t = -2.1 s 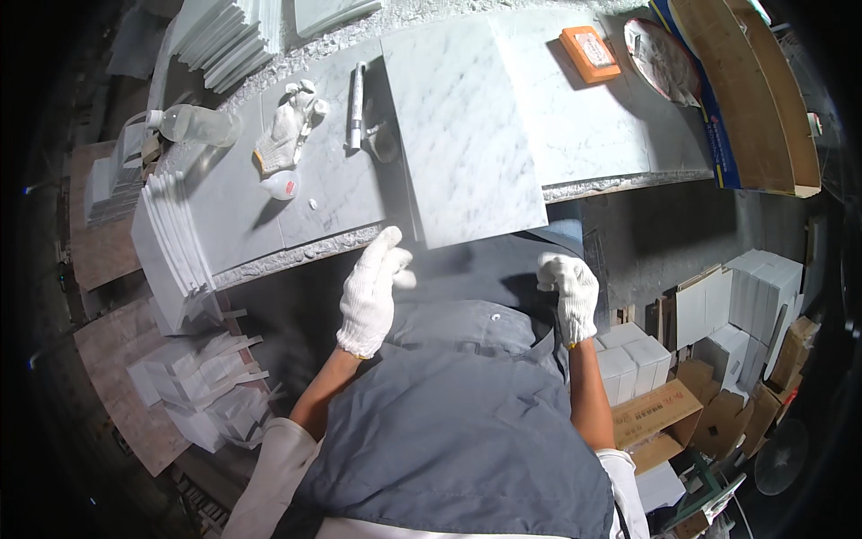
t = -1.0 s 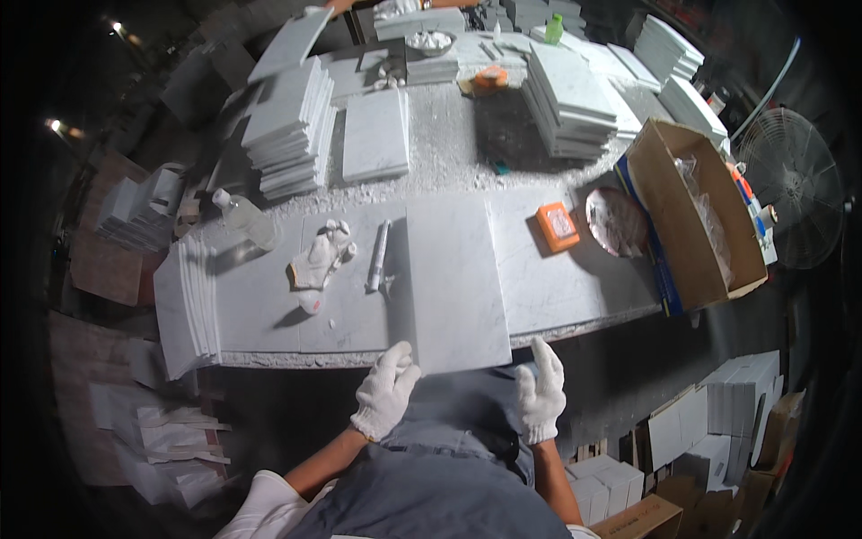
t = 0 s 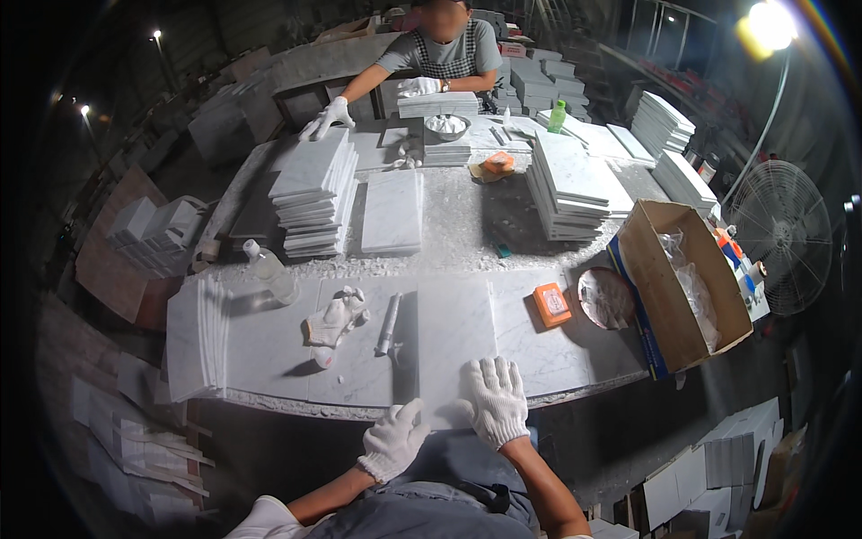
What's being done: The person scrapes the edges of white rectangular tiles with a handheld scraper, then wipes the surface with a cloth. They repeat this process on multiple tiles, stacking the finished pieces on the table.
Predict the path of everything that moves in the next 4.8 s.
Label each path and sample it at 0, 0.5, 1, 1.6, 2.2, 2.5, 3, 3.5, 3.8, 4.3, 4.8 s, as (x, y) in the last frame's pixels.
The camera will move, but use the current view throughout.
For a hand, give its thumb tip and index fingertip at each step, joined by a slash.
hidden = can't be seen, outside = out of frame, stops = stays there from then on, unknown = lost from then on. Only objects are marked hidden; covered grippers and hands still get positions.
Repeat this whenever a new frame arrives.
small white scraping pad: (400, 353) (400, 353) (400, 353) (400, 353) (400, 353) (400, 353) (423, 358) (454, 364) (483, 357) (480, 339) (479, 334)
left hand: (426, 429)/(418, 406) (427, 429)/(418, 406) (427, 429)/(419, 405) (437, 439)/(430, 410) (432, 430)/(432, 406) (398, 389)/(396, 372) (396, 350)/(390, 344) (441, 359)/(433, 355) (452, 374)/(448, 364) (464, 381)/(461, 361) (464, 383)/(461, 366)
right hand: (462, 401)/(477, 364) (462, 396)/(478, 357) (457, 395)/(477, 356) (460, 395)/(475, 359) (451, 380)/(460, 348) (501, 434)/(506, 413) (518, 422)/(527, 403) (460, 395)/(487, 353) (492, 369)/(494, 342) (490, 346)/(484, 339) (484, 342)/(478, 338)

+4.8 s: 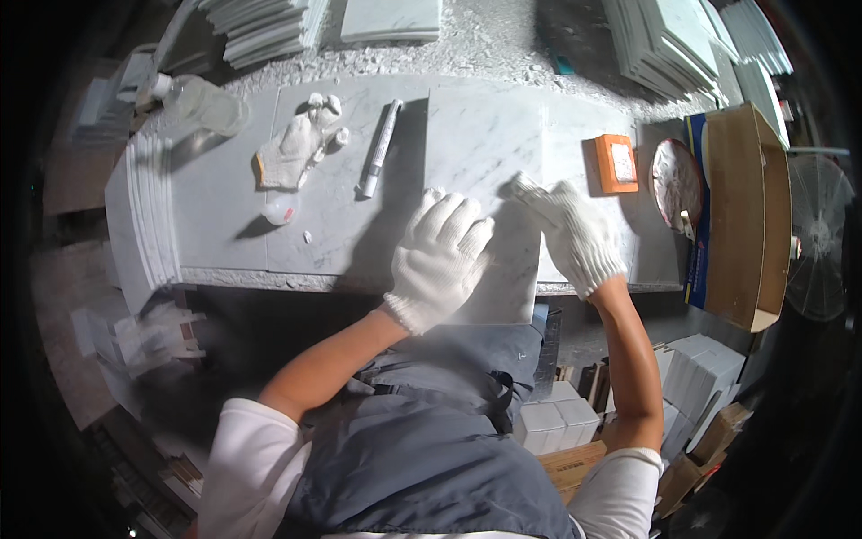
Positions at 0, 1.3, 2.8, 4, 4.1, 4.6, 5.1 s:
white marble tile: (482, 197) (482, 197) (482, 197) (477, 201) (476, 206) (486, 210) (524, 235)
small white scraping pad: (519, 186) (525, 186) (593, 210) (576, 211) stops
left hand: (485, 254)/(484, 228) (485, 253)/(488, 226) (406, 270)/(398, 242) (422, 265)/(390, 228) (422, 256)/(392, 230) (427, 258)/(422, 259) (473, 278)/(459, 281)
right hand: (527, 203)/(515, 190) (541, 200)/(535, 187) (580, 248)/(591, 211) (490, 323)/(520, 285) (479, 331)/(507, 292) (456, 353)/(451, 334) (506, 313)/(479, 292)

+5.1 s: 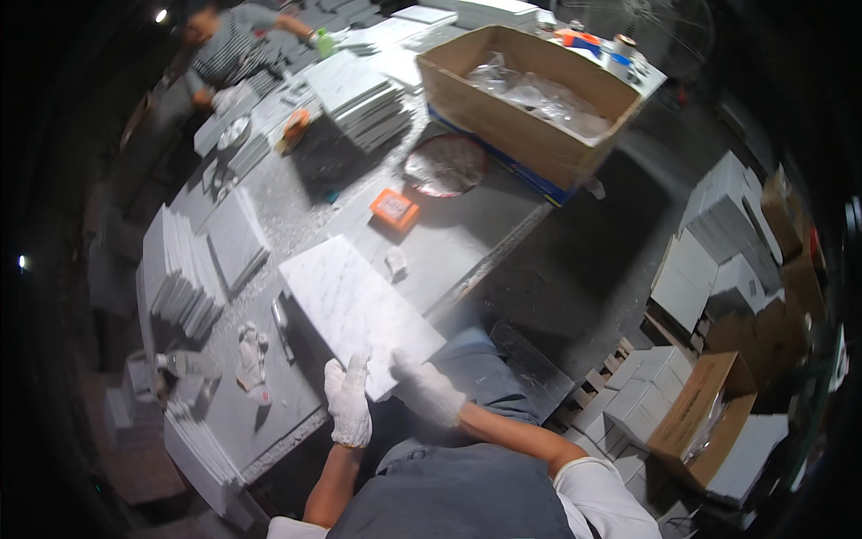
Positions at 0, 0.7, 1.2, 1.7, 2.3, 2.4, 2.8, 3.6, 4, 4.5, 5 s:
white marble tile: (358, 310) (619, 233) (683, 230) (680, 226) (437, 260) (390, 291) (270, 371) (254, 379) (259, 331) (232, 278) (303, 272)
left hand: (356, 356)/(354, 364) (492, 320)/(500, 297) (509, 264)/(524, 242) (520, 256)/(525, 239) (395, 320)/(394, 284) (358, 334)/(364, 310) (246, 395)/(249, 386) (233, 401)/(235, 394) (235, 343)/(242, 339) (209, 287)/(215, 281) (268, 272)/(281, 266)
right hand: (394, 360)/(377, 362) (641, 359)/(634, 346) (695, 318)/(683, 306) (681, 319)/(673, 310) (516, 360)/(512, 349) (486, 367)/(478, 360) (350, 435)/(349, 430) (314, 321)/(306, 299) (307, 292)/(298, 270) (304, 291)/(295, 271) (327, 260)/(332, 252)

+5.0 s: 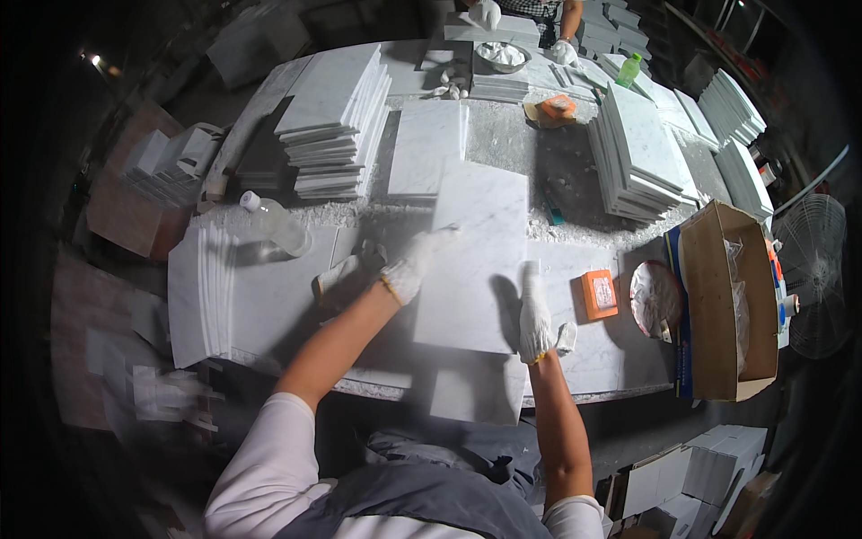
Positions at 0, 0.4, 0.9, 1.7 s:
white marble tile: (475, 253) (526, 200) (502, 155) (493, 154)
left hand: (451, 226)/(459, 226) (457, 233)/(451, 225) (459, 242)/(457, 228) (463, 245)/(461, 229)
right hand: (513, 273)/(514, 262) (560, 205)/(546, 214) (525, 154)/(516, 161) (520, 153)/(512, 159)

